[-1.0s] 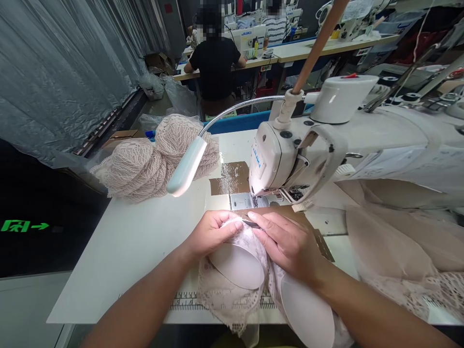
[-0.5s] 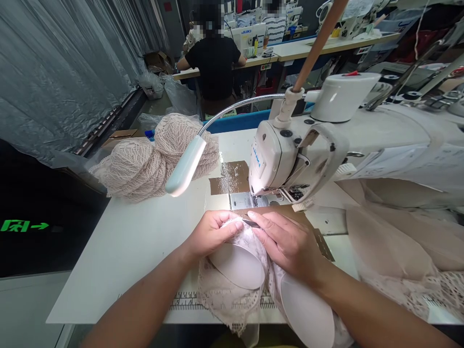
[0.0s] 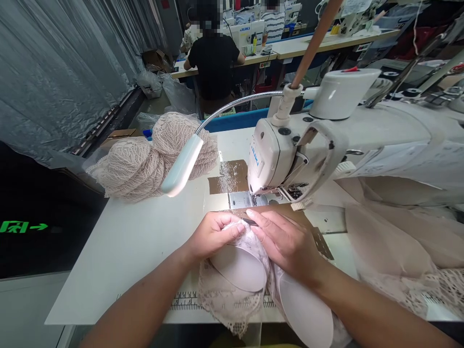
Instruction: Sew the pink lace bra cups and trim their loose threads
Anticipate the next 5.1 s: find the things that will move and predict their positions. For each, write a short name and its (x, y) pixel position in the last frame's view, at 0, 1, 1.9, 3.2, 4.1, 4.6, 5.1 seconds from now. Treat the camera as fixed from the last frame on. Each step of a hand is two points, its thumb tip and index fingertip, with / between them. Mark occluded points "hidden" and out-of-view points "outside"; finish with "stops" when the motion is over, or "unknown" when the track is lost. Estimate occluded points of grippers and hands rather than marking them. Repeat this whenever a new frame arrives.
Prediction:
black thread snips: (251, 221) (270, 223) (263, 215) (254, 224) (253, 225) (252, 223) (265, 226)
right hand: (258, 226)/(250, 210) (257, 222)/(266, 236) (260, 220)/(255, 220) (257, 228)/(252, 213) (259, 229)/(252, 214) (259, 227)/(250, 214) (250, 228)/(259, 240)

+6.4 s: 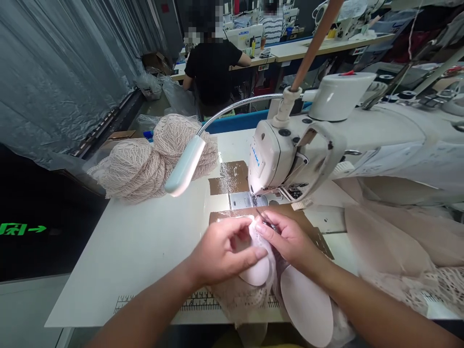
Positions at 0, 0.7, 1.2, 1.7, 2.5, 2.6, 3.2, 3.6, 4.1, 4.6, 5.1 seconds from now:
pink lace bra cup: (252, 271) (245, 250) (248, 250) (247, 249) (246, 249) (246, 249) (246, 247) (246, 246) (243, 250) (255, 254) (228, 237)
pink lace bra cup: (306, 304) (306, 304) (306, 304) (306, 304) (306, 304) (306, 304) (306, 304) (306, 304) (306, 304) (315, 295) (339, 304)
black thread snips: (267, 220) (274, 220) (276, 225) (278, 225) (277, 225) (277, 225) (275, 224) (274, 222) (301, 233) (317, 247) (328, 252)
left hand: (263, 250)/(257, 239) (251, 226)/(251, 231) (250, 223)/(250, 233) (246, 219)/(246, 230) (246, 221)/(247, 228) (246, 221)/(248, 229) (246, 222)/(245, 233) (247, 222)/(244, 234) (245, 222)/(241, 235) (251, 235)/(252, 218) (218, 218)/(230, 211)
right hand: (257, 223)/(261, 234) (260, 222)/(267, 231) (262, 223)/(280, 237) (267, 222)/(283, 238) (264, 221)/(264, 232) (262, 222)/(262, 231) (262, 220)/(258, 227) (269, 220)/(256, 219) (291, 235)/(284, 220) (314, 249)/(311, 256) (339, 254)/(329, 258)

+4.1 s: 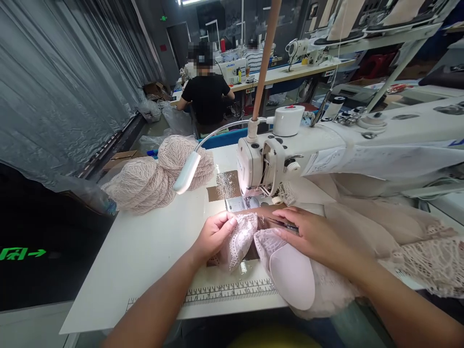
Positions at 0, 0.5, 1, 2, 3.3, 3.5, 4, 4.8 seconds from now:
pink lace bra cup: (237, 242) (248, 247) (226, 235) (219, 207) (219, 203) (219, 202) stops
pink lace bra cup: (291, 275) (299, 276) (323, 285) (312, 276) stops
black thread snips: (286, 225) (300, 237) (310, 241) (260, 230) (261, 231) (263, 223) (259, 226) (258, 225)
left hand: (237, 218)/(235, 230) (244, 231)/(244, 217) (215, 218)/(226, 213) (249, 219)/(251, 212) (247, 220)/(254, 215) stops
right hand: (277, 228)/(272, 217) (298, 238)/(296, 245) (319, 242)/(312, 246) (272, 226)/(252, 221) (274, 228)/(256, 224) (267, 218)/(256, 218) stops

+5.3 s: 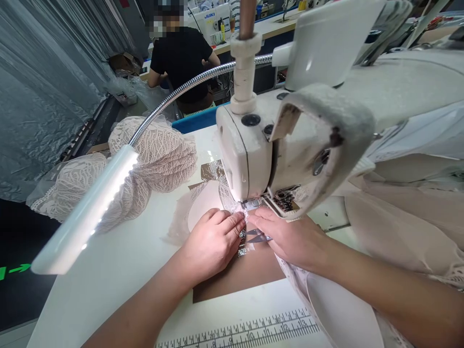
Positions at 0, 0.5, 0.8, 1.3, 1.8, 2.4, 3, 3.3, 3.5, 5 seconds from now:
pink lace bra cup: (202, 206) (200, 202) (193, 207) (185, 286) hidden outside (267, 314) (260, 318) outside (165, 320)
pink lace bra cup: (339, 311) (339, 311) (339, 311) (339, 311) (339, 311) (339, 311) (339, 311) (339, 311) (330, 305) (292, 292)
black thread snips: (257, 236) (257, 232) (258, 229) (273, 244) (302, 274) (290, 232) (278, 237) (280, 236) (302, 240) (341, 242)
left hand: (241, 235)/(246, 223) (238, 233)/(245, 217) (238, 234)/(238, 210) (219, 280)/(229, 281) (283, 346)/(268, 327) (287, 286)/(273, 283) (247, 238)/(254, 244) (244, 241)/(251, 246) (261, 303)/(260, 266) (182, 266)/(178, 233)

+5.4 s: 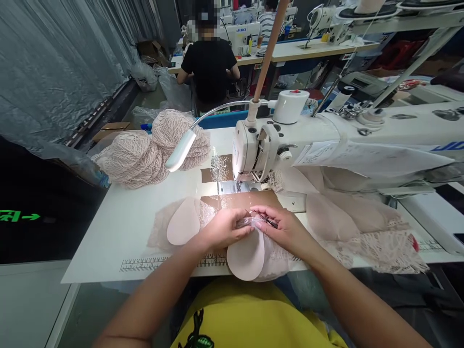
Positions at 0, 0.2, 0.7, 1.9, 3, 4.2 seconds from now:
pink lace bra cup: (183, 221) (183, 221) (183, 221) (183, 221) (196, 231) (214, 229)
pink lace bra cup: (249, 255) (240, 248) (235, 250) (231, 249) (281, 253) (272, 247)
black thread snips: (268, 220) (271, 223) (255, 218) (246, 217) (278, 228) (241, 204)
left hand: (256, 229)/(253, 225) (249, 221)/(245, 224) (246, 221)/(249, 223) (244, 222)/(245, 226) (208, 201)/(204, 206) (235, 217)/(234, 200)
right hand: (257, 221)/(249, 209) (261, 225)/(252, 217) (253, 221)/(244, 215) (247, 218)/(246, 220) (281, 229)/(278, 234) (230, 209)/(233, 212)

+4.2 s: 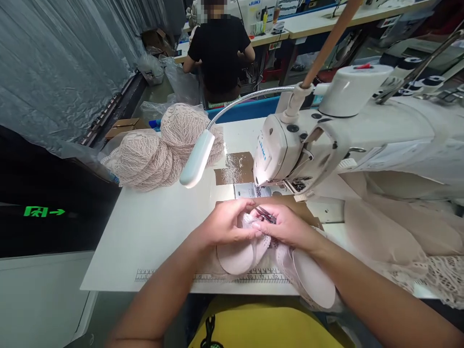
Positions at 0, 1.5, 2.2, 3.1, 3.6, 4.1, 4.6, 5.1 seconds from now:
pink lace bra cup: (313, 277) (313, 277) (313, 277) (313, 277) (313, 277) (313, 277) (313, 277) (313, 287)
black thread snips: (266, 216) (259, 221) (269, 214) (259, 210) (260, 221) (259, 222) hidden hidden
left hand: (260, 233)/(258, 210) (255, 230)/(248, 237) (233, 240)/(235, 229) (250, 221)/(251, 223) (253, 226)/(240, 235) (253, 228)/(240, 236) (232, 200)/(244, 206) (231, 220)/(235, 210)
right hand: (253, 222)/(256, 224) (255, 224)/(253, 223) (255, 222)/(260, 228) (260, 211)/(248, 209) (251, 223)/(248, 223) (251, 224)/(249, 224) (263, 215)/(258, 209) (300, 237)/(311, 240)

